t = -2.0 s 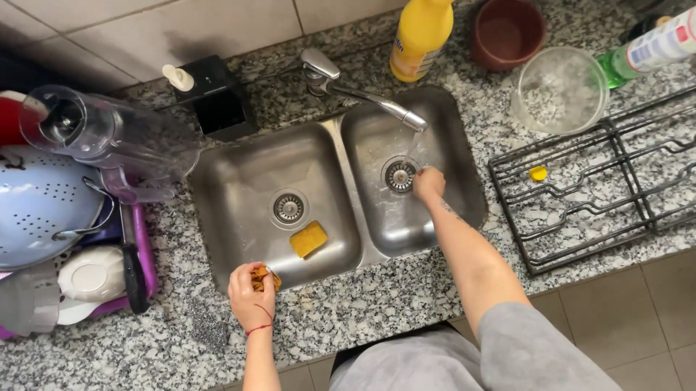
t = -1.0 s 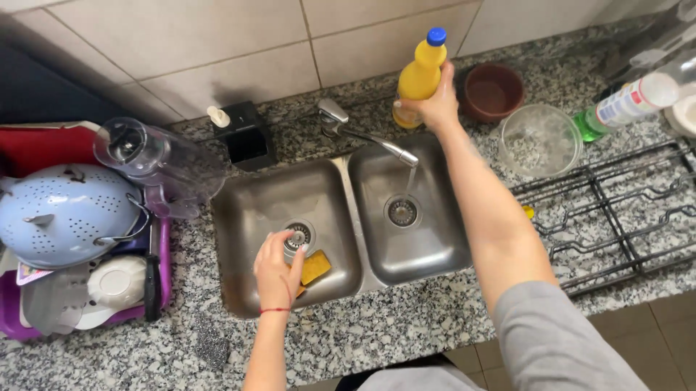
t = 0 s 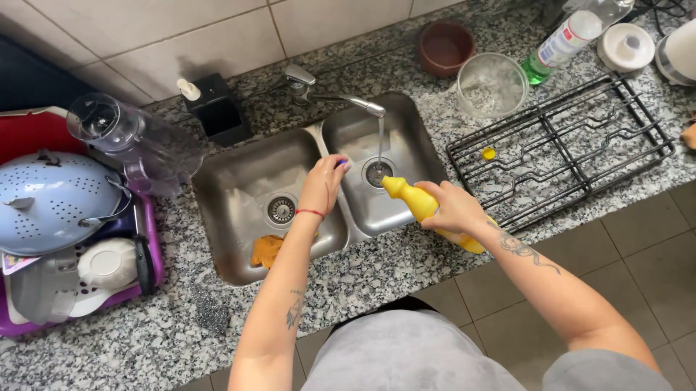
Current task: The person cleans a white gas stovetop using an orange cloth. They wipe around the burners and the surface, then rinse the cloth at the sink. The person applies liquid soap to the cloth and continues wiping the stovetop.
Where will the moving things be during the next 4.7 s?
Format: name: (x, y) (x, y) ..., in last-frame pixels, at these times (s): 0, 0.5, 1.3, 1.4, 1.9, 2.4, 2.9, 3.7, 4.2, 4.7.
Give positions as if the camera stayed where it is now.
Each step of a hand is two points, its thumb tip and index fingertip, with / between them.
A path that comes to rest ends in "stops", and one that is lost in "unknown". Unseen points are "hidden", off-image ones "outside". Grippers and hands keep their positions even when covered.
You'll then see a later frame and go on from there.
yellow plastic bottle: (430, 211) (435, 173) (460, 205) (451, 209) (432, 204) (417, 190) (381, 189) (217, 219) (156, 249) (158, 247)
blue bottle cap: (341, 163) (356, 190) (372, 168) (374, 166) (353, 170) (324, 177) (324, 157) (37, 289) (92, 251) hidden
left hand: (347, 163)/(345, 158) (361, 193)/(355, 193) (388, 177)/(381, 174) (378, 170)/(373, 168) (316, 191)/(314, 195) (330, 178)/(330, 175) (334, 156)/(332, 151) (109, 232)/(88, 211) (117, 218)/(98, 226) (302, 159)/(284, 151)
right hand: (424, 224)/(417, 184) (418, 184)/(438, 135) (444, 205)/(461, 154) (439, 211)/(444, 166) (413, 214)/(414, 177) (395, 204)/(404, 162) (367, 216)/(366, 167) (188, 284)/(149, 212) (449, 140)/(448, 135) (548, 44)/(592, 26)

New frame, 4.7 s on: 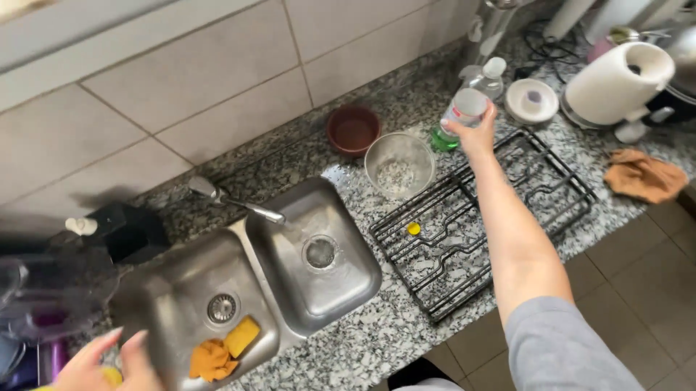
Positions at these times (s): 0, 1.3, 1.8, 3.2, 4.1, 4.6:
orange cleaning cloth: (212, 361) (212, 361) (212, 361) (212, 361) (212, 361) (221, 349)
clear bottle of green dish soap: (464, 111) (364, 302) (381, 297) (361, 307) (304, 125) (294, 132)
white bottle cap: (495, 68) (280, 296) hidden (283, 316) (302, 89) (279, 95)
left hand: (144, 336)/(122, 333) (301, 273)/(302, 252) (257, 281)/(281, 281) (299, 285)/(303, 253) outside/(223, 387) (204, 344)/(200, 340)
right hand: (445, 121)/(483, 99) (372, 328)/(363, 271) (389, 321)/(387, 275) (363, 336)/(356, 277) (295, 138)/(325, 106) (334, 228)/(336, 212)

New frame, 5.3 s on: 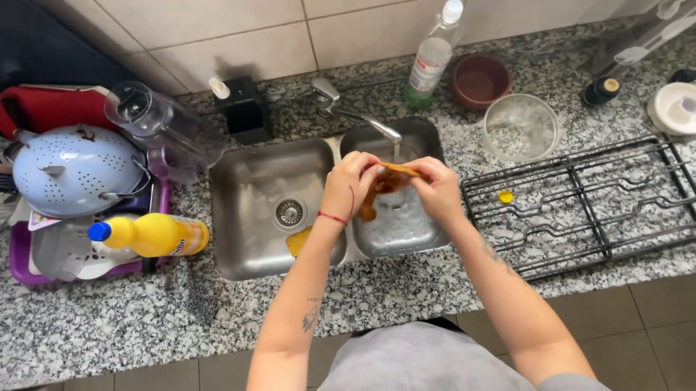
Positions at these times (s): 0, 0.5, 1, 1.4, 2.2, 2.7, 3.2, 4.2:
orange cleaning cloth: (385, 182) (389, 195) (406, 189) (400, 180) (389, 206) (393, 206) (406, 200) (396, 200)
yellow plastic bottle: (157, 235) (157, 235) (157, 235) (157, 235) (157, 235) (183, 202) (394, 62) (380, 69)
blue bottle cap: (99, 231) (99, 231) (99, 231) (99, 231) (99, 231) (141, 198) (374, 16) (385, 22)
left hand: (380, 168)/(378, 167) (398, 175)/(397, 163) (376, 190)/(381, 169) (339, 163)/(344, 157) (180, 234)/(139, 252) (154, 189)/(126, 197) (395, 19)/(380, 2) (364, 189)/(366, 193)
right hand: (410, 178)/(402, 167) (414, 177)/(419, 176) (434, 172)/(433, 169) (478, 140)/(476, 140) (415, 234)/(407, 227) (386, 243)/(379, 240) (425, 241)/(417, 238) (424, 195)/(426, 198)

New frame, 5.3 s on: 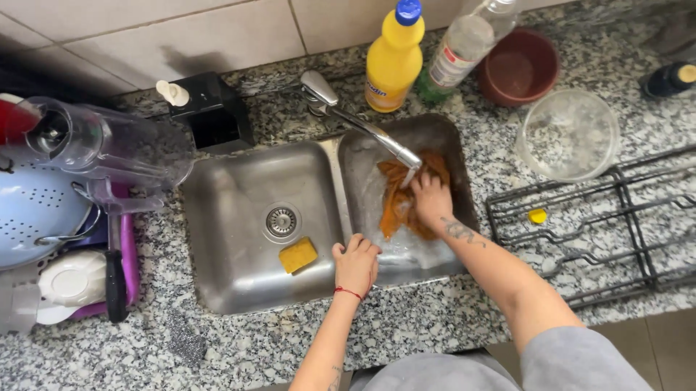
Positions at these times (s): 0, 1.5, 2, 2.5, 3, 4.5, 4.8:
orange cleaning cloth: (407, 195) hidden (405, 195) (397, 204) (437, 240) (396, 194) (394, 200)
left hand: (372, 259)/(378, 257) (397, 184)/(400, 191) (388, 200)/(389, 189) (383, 215)/(366, 189) (343, 249)/(368, 243) (373, 247)/(380, 243) (380, 241)/(383, 232)
right hand: (414, 200)/(416, 182) (415, 175)/(402, 184) (426, 180)/(438, 179) (459, 175)/(458, 173) (525, 231)/(524, 231) (383, 178)/(407, 158) (415, 211)/(412, 206)

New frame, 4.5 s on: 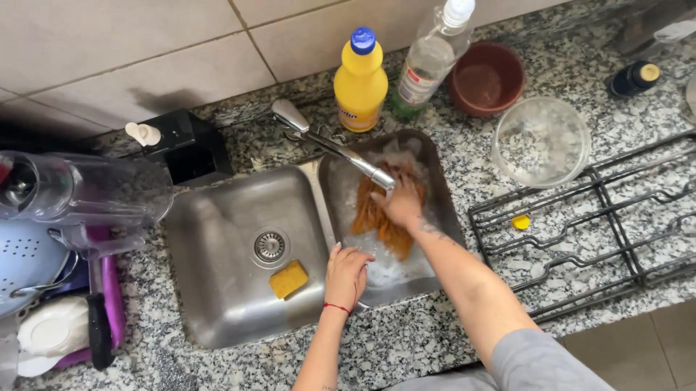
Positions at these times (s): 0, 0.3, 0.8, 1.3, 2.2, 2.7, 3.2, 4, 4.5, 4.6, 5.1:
orange cleaning cloth: (384, 211) (382, 216) (402, 234) (375, 233) (387, 243) (396, 251) hidden hidden (379, 245) (393, 245) outside
chrome faucet handle: (290, 115) (290, 115) (290, 115) (290, 115) (290, 115) (290, 115) (290, 115) (290, 115) (286, 120) (293, 124) (554, 331)
left hand: (365, 267)/(372, 263) (372, 260)/(375, 250) (404, 248)/(402, 241) (369, 208)/(370, 204) (393, 214)/(388, 219) (405, 249)/(414, 223) (354, 190)/(357, 191) (320, 203)/(329, 204) (319, 168)/(302, 120) (315, 171)/(305, 133) outside
right hand: (370, 196)/(392, 173) (405, 225)/(401, 220) (417, 214)/(409, 232) (376, 224)/(396, 214) (388, 240)/(394, 229) (374, 261)/(371, 248) (352, 245)/(357, 242) (352, 227)/(358, 227) (369, 283)/(387, 247) (375, 277)/(399, 240) (682, 382)/(687, 309)

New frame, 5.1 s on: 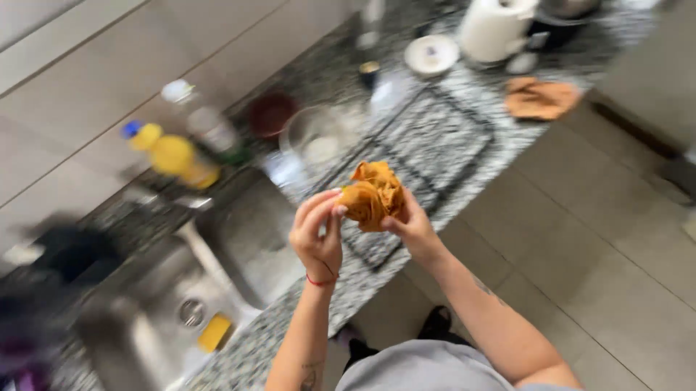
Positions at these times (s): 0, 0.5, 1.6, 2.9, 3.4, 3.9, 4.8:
orange cleaning cloth: (372, 195) outside outside outside outside outside outside
left hand: (344, 203)/(342, 200) outside outside unknown
right hand: (374, 220)/(383, 180) outside outside outside outside outside outside

